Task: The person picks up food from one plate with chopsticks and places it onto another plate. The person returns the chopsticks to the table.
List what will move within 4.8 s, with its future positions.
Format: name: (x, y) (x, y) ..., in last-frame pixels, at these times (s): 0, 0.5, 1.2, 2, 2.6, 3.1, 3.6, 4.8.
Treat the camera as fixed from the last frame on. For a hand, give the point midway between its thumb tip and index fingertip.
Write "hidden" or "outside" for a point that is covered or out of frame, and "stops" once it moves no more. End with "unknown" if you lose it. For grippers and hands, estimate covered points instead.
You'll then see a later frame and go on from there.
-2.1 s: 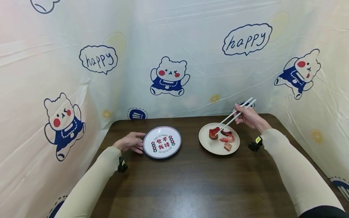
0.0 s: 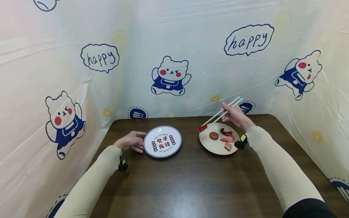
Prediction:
pair of white chopsticks: (222, 112) (218, 113) (209, 113) (202, 115) (197, 115) (193, 116) (187, 118) (181, 120)
red meat slice: (202, 128) (198, 128) (190, 129) (184, 131) (179, 133) (175, 134) (170, 136) (164, 137)
right hand: (217, 107) (213, 107) (205, 107) (198, 108) (193, 109) (188, 110) (183, 111) (177, 114)

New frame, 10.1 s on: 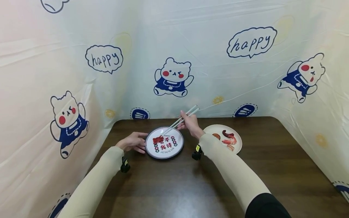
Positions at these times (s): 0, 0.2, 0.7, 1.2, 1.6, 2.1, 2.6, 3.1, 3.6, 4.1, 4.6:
pair of white chopsticks: (181, 120) (182, 119) (189, 119) (196, 117) (199, 117) (203, 117) (207, 116) (213, 116) (217, 114) (223, 116) (229, 117)
right hand: (176, 114) (177, 114) (184, 112) (191, 111) (194, 111) (199, 110) (204, 111) (210, 109) (215, 108) (220, 110) (227, 111)

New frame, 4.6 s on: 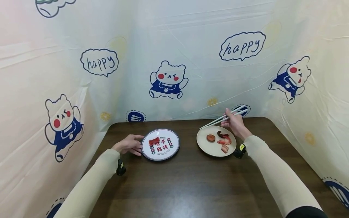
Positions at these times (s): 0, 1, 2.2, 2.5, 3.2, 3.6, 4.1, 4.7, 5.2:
pair of white chopsticks: (223, 117) (230, 120) (233, 122) (234, 125) (236, 127) (236, 128) (235, 130) (234, 129) (233, 128)
right hand: (221, 112) (227, 115) (229, 118) (229, 120) (231, 121) (231, 122) (230, 123) stops

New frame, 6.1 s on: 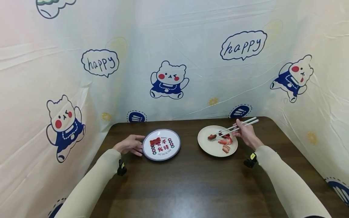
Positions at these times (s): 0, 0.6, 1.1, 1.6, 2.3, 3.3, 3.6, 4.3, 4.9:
pair of white chopsticks: (234, 128) (235, 124) (232, 122) (231, 120) (230, 119) (227, 118) (226, 118) (222, 117) (219, 118)
round brown food piece: (212, 137) (212, 132) (211, 132) (211, 131) (210, 130) (205, 129) (204, 128) (201, 128) (198, 129)
right hand: (231, 122) (231, 119) (228, 116) (228, 115) (227, 113) (222, 113) (221, 113) (218, 112) (215, 113)

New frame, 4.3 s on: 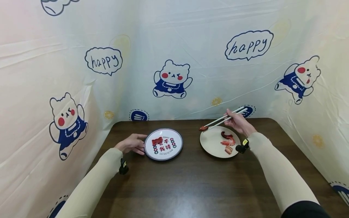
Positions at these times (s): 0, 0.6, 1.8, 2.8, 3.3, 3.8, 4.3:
pair of white chopsticks: (225, 118) (222, 119) (214, 120) (209, 121) (206, 123) (204, 124) (201, 124)
round brown food piece: (204, 128) (201, 129) (195, 130) (190, 132) (187, 134) (185, 135) (182, 136)
right hand: (221, 113) (218, 113) (211, 114) (206, 116) (203, 117) (200, 118) (198, 119)

